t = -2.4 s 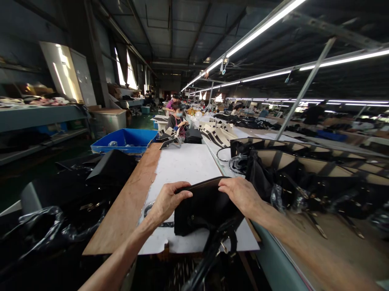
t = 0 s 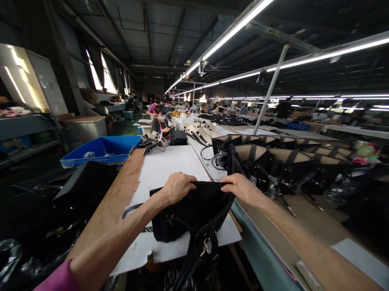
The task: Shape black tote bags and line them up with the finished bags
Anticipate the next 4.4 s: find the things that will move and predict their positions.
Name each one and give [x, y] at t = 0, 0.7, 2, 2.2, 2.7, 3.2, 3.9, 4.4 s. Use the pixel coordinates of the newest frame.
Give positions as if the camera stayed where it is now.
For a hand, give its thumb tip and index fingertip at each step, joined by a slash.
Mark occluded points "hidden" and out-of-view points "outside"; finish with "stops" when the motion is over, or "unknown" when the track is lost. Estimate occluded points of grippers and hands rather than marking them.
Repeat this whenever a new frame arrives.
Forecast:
left hand: [194, 187]/[195, 186] [206, 185]/[205, 188] [194, 189]/[201, 186] [200, 187]/[204, 186] [206, 186]/[212, 185] [207, 185]/[211, 186] [203, 185]/[204, 180] [195, 185]/[194, 186]
right hand: [224, 189]/[221, 190] [225, 190]/[225, 194] [214, 186]/[219, 194] stops

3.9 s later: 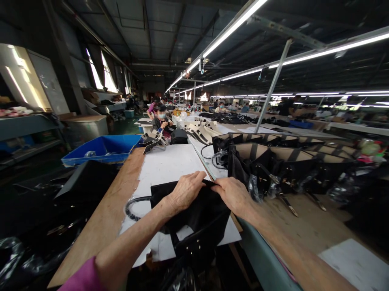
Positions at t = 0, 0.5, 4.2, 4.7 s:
black tote bag with tan interior: [194, 220] [192, 217] [151, 241] [166, 236]
left hand: [202, 184]/[202, 179] [194, 184]/[193, 185] unknown
right hand: [214, 186]/[216, 191] [213, 186]/[222, 196] outside/[173, 257] [198, 211]/[208, 227]

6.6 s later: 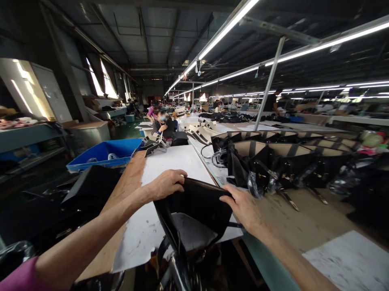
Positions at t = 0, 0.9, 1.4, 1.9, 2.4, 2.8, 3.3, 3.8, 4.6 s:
black tote bag with tan interior: [193, 217] [192, 214] [192, 213] [190, 213] [181, 217] [181, 216] [180, 215] [179, 215] [187, 215]
left hand: [184, 190]/[181, 192] [181, 180]/[180, 183] [182, 180]/[180, 183] [181, 181]/[179, 185] [170, 193]/[171, 175] [163, 187]/[166, 186] [163, 187]/[165, 188] [166, 187]/[164, 188] [167, 177]/[167, 175]
right hand: [222, 196]/[221, 193] [214, 195]/[216, 184] [216, 186]/[217, 188] [205, 183]/[208, 188] [186, 180]/[189, 183] [186, 179]/[189, 183] [177, 180]/[181, 181] [172, 181]/[179, 181] [180, 179]/[182, 179]

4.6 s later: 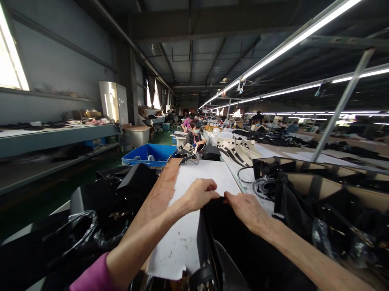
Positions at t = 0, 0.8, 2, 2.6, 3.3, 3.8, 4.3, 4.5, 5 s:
black tote bag with tan interior: [237, 247] [263, 277] [244, 263] [244, 258] [243, 259] [241, 257] [245, 252] [246, 252] [246, 261]
left hand: [217, 196]/[216, 193] [202, 228]/[206, 219] [208, 231]/[208, 229] [206, 223]/[209, 226] [208, 222]/[211, 226] [207, 220]/[209, 227] [211, 221]/[212, 232] [212, 222]/[214, 231] [238, 213]/[237, 208]

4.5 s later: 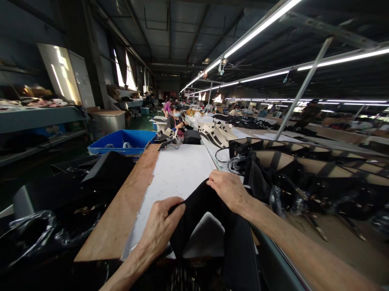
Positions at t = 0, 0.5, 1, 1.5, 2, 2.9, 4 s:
black tote bag with tan interior: [216, 226] [216, 233] [222, 237] [221, 235] [219, 227] [232, 232] [231, 246]
left hand: [183, 205]/[187, 213] [211, 192]/[211, 187] [218, 188]/[221, 188] [217, 182]/[218, 183] [212, 179]/[213, 180] [218, 188]/[216, 190] [216, 189]/[212, 190]
right hand: [208, 180]/[213, 186] [214, 183]/[217, 185] [231, 195]/[230, 195] [228, 182]/[224, 181] [225, 186]/[224, 183] [229, 193]/[232, 191] [234, 196]/[237, 202]

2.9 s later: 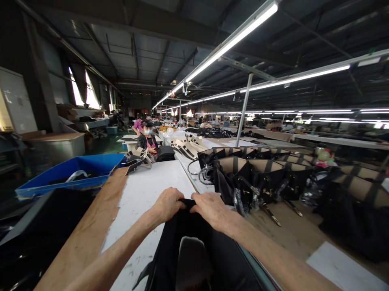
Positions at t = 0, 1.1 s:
black tote bag with tan interior: [198, 249] [197, 266]
right hand: [193, 208]/[196, 205] [196, 210]/[201, 215]

